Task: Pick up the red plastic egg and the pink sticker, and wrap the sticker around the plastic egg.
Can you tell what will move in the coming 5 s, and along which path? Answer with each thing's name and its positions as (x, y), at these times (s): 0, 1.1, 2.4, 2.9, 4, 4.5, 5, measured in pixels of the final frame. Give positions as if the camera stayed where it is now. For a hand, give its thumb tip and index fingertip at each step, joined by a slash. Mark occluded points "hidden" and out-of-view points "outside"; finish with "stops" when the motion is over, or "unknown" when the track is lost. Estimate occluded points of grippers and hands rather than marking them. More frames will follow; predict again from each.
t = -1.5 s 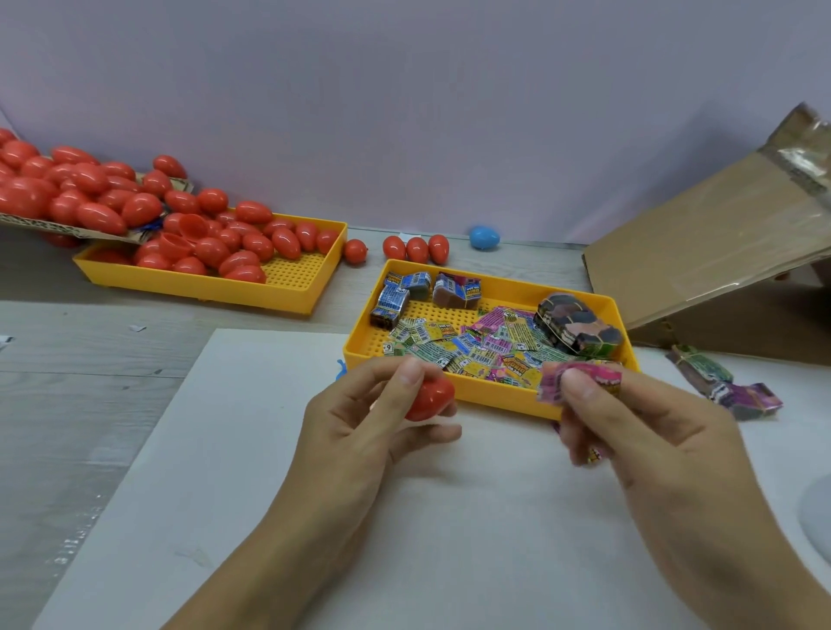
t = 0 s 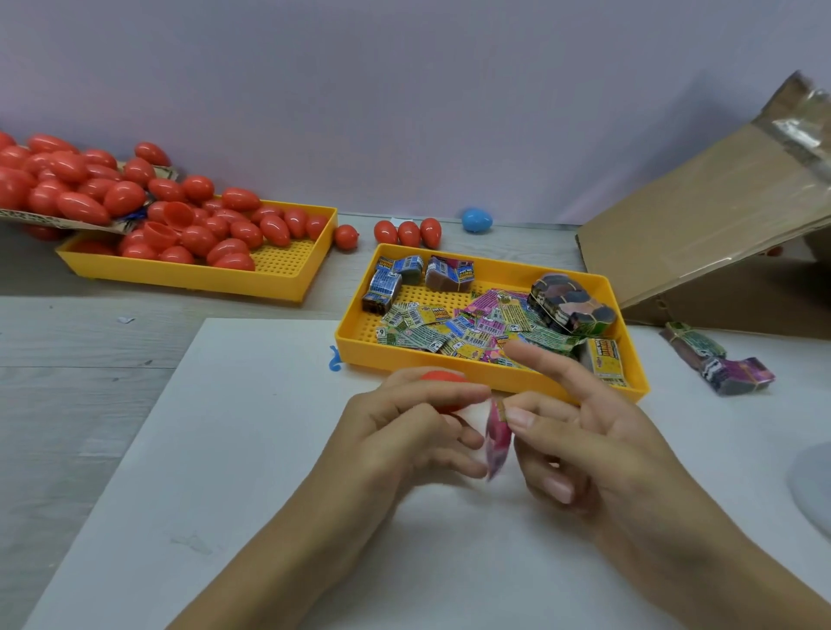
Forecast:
red plastic egg: (443, 384) (456, 393) (402, 397) (402, 399) (425, 399) (441, 393) (451, 384)
pink sticker sleeve: (497, 438) (503, 451) (449, 425) (453, 428) (491, 453) (518, 435) (527, 414)
left hand: (458, 434)/(495, 403) (505, 465)/(507, 418) (463, 417)/(445, 445) (463, 424)/(450, 450) (492, 440)/(467, 463) (476, 428)/(496, 439) (474, 406)/(476, 334)
right hand: (508, 433)/(491, 339) (509, 421)/(485, 345) (468, 483)/(469, 466) (465, 485)/(464, 454) (510, 451)/(479, 386) (546, 440)/(510, 398) (550, 423)/(535, 399)

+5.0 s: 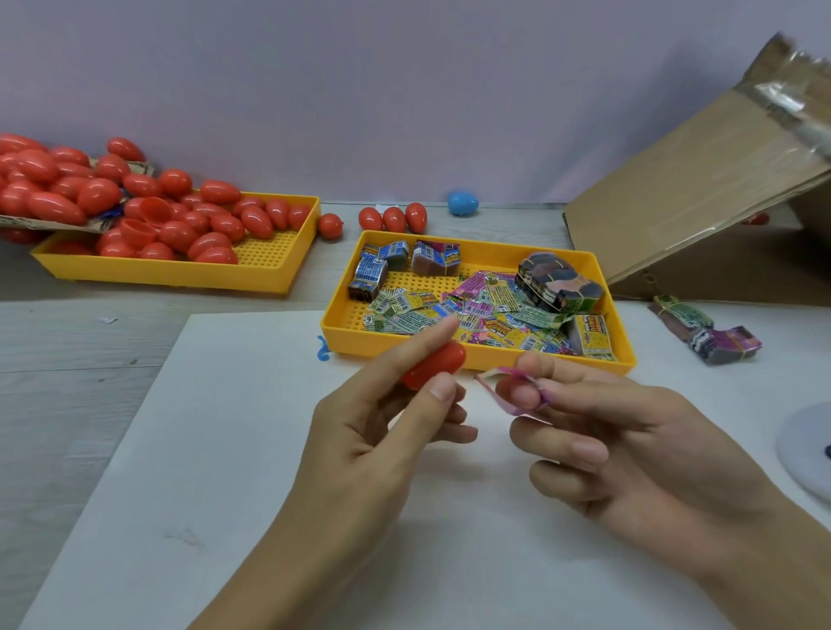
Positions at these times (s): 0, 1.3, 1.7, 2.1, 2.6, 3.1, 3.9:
red plastic egg: (435, 365) (463, 406) (465, 408) (459, 411) (456, 409) (467, 411) (469, 417)
pink sticker sleeve: (512, 391) (512, 407) (518, 410) (512, 415) (512, 417) (496, 406) (495, 421)
left hand: (459, 386)/(458, 314) (471, 436)/(486, 357) (475, 407)/(494, 360) (471, 411)/(489, 378) (468, 408)/(483, 371) (456, 401)/(483, 363) (458, 400)/(483, 358)
right hand: (534, 398)/(519, 375) (533, 412)/(518, 394) (533, 413)/(518, 403) (523, 418)/(504, 408) (504, 429)/(515, 407) (489, 395)/(477, 380) (492, 419)/(481, 400)

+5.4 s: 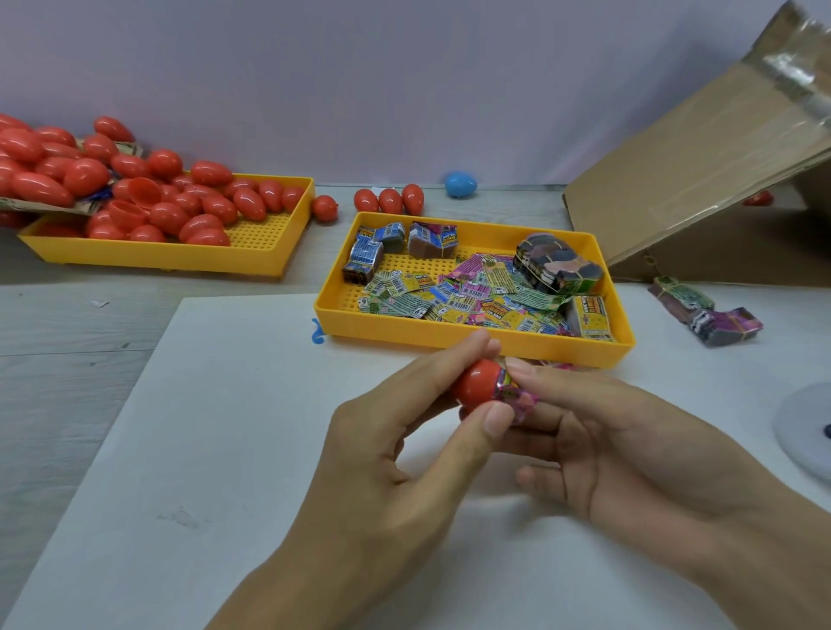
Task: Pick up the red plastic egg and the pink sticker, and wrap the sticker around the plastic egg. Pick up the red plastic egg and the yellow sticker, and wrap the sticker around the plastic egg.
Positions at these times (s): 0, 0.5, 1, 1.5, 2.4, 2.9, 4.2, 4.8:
red plastic egg: (484, 387) (495, 389) (484, 391) (468, 401) (564, 285) outside hidden hidden
pink sticker sleeve: (514, 392) (519, 400) (499, 394) (479, 400) (564, 283) outside hidden hidden
red plastic egg: (249, 204) (249, 204) (249, 204) (249, 204) (249, 204) (249, 204) (255, 164) (450, 361)
left hand: (492, 403)/(493, 323) (491, 408)/(483, 335) (501, 428)/(482, 325) (429, 356)/(461, 430) (329, 310)/(436, 408) (337, 308)/(433, 371) (267, 170)/(242, 138) (515, 377)/(473, 324)
right hand: (502, 372)/(467, 371) (519, 375)/(480, 397) (497, 381)/(485, 397) (487, 415)/(466, 406) (560, 294)/(555, 299) outside (417, 370)/(410, 369) (531, 325)/(483, 345)

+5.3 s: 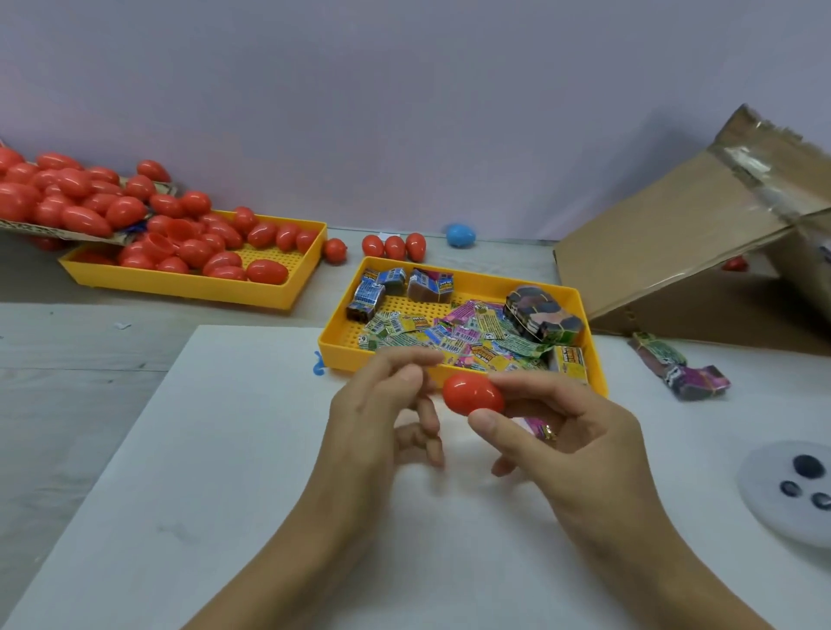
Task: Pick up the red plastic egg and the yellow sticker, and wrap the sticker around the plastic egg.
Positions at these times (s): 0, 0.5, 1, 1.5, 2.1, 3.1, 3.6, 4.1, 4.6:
red plastic egg: (473, 394) (478, 386) (461, 385) (471, 384) (469, 382) (436, 357) (426, 371) (419, 396) (420, 399)
yellow sticker sleeve: hidden hidden hidden hidden (566, 356) (545, 361) (535, 364) (500, 388) (472, 383)
left hand: (426, 383)/(454, 367) (468, 397)/(468, 365) (463, 389)/(467, 366) (468, 407)/(462, 351) (452, 387)/(466, 349) (440, 373)/(431, 330) (436, 385)/(437, 353) (470, 389)/(478, 409) (465, 387)/(470, 407)
right hand: (475, 427)/(482, 376) (501, 366)/(477, 385) (482, 409)/(484, 398) (489, 389)/(480, 375) (495, 385)/(482, 369) (493, 402)/(507, 390) (524, 368)/(546, 338) (490, 391)/(522, 326) (486, 395)/(491, 373)

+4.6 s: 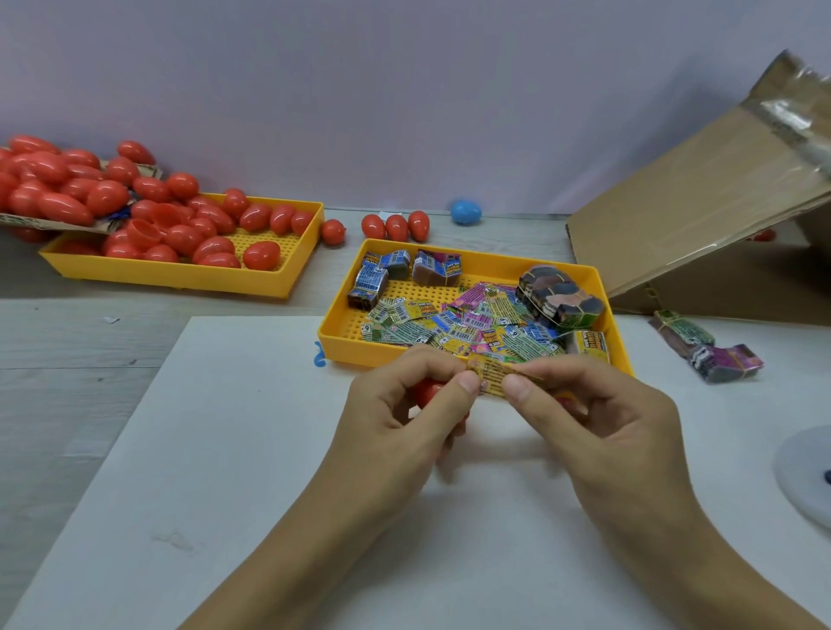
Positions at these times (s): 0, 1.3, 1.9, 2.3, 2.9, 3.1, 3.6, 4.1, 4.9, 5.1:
red plastic egg: (430, 394) (441, 402) (453, 373) (466, 378) (470, 387) (469, 389) (471, 383) (474, 382) (497, 393) (500, 395)
yellow sticker sleeve: (488, 375) (504, 373) (499, 394) (514, 378) (506, 387) (504, 389) (511, 387) (509, 387) (534, 400) (539, 403)
left hand: (480, 381)/(486, 401) (496, 401)/(501, 394) (459, 375)/(474, 311) (477, 394)/(489, 343) (484, 400)/(497, 356) (489, 398)/(497, 355) (485, 395)/(486, 357) (492, 399)/(488, 357) (509, 412)/(505, 360) (510, 417)/(504, 349)
right hand: (504, 388)/(509, 363) (509, 411)/(501, 390) (516, 402)/(498, 401) (532, 386)/(519, 381) (524, 390)/(508, 391) (518, 392)/(502, 390) (563, 376)/(535, 390) (555, 366)/(540, 371) (551, 360)/(492, 372) (540, 370)/(501, 383)

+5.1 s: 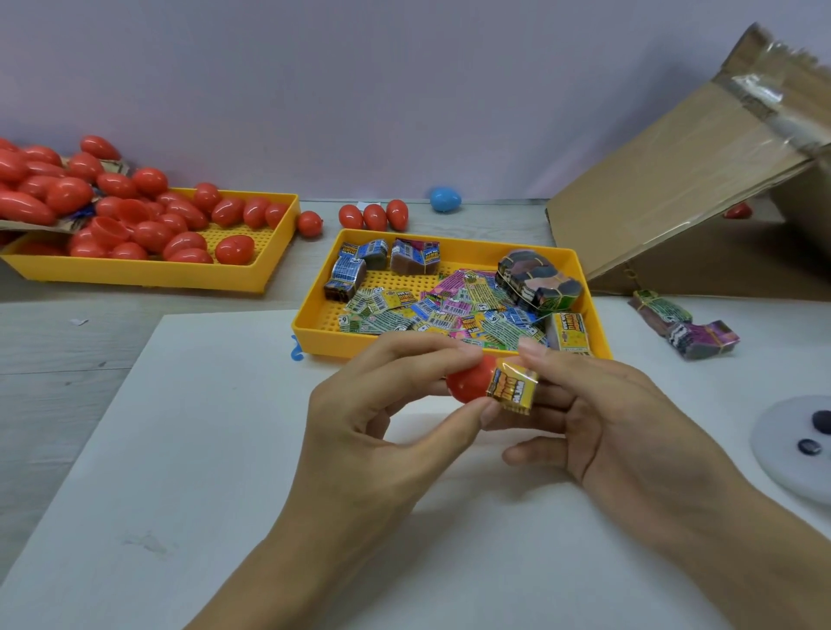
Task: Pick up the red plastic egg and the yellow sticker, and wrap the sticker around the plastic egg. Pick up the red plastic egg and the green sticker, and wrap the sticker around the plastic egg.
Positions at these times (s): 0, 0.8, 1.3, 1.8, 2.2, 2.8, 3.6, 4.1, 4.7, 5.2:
red plastic egg: (474, 379) (486, 378) (492, 390) (500, 392) (474, 383) (483, 400) (497, 393) outside hidden hidden
yellow sticker sleeve: (513, 386) (515, 388) (518, 399) (521, 401) (490, 378) (491, 400) (509, 407) outside hidden hidden
left hand: (485, 401)/(476, 333) (487, 397)/(483, 332) (504, 411)/(484, 328) (498, 410)/(497, 331) (487, 410)/(462, 345) (484, 425)/(479, 359) (504, 431)/(472, 343) (456, 386)/(423, 347) (407, 354)/(399, 336) (242, 246)/(225, 225)
right hand: (513, 352)/(476, 368) (502, 354)/(476, 368) (504, 368)/(459, 369) (523, 369)/(473, 367) (502, 364)/(471, 365) (498, 376)/(480, 392) (493, 373)/(485, 369) outside (508, 357)/(495, 393) (465, 406)/(443, 445)

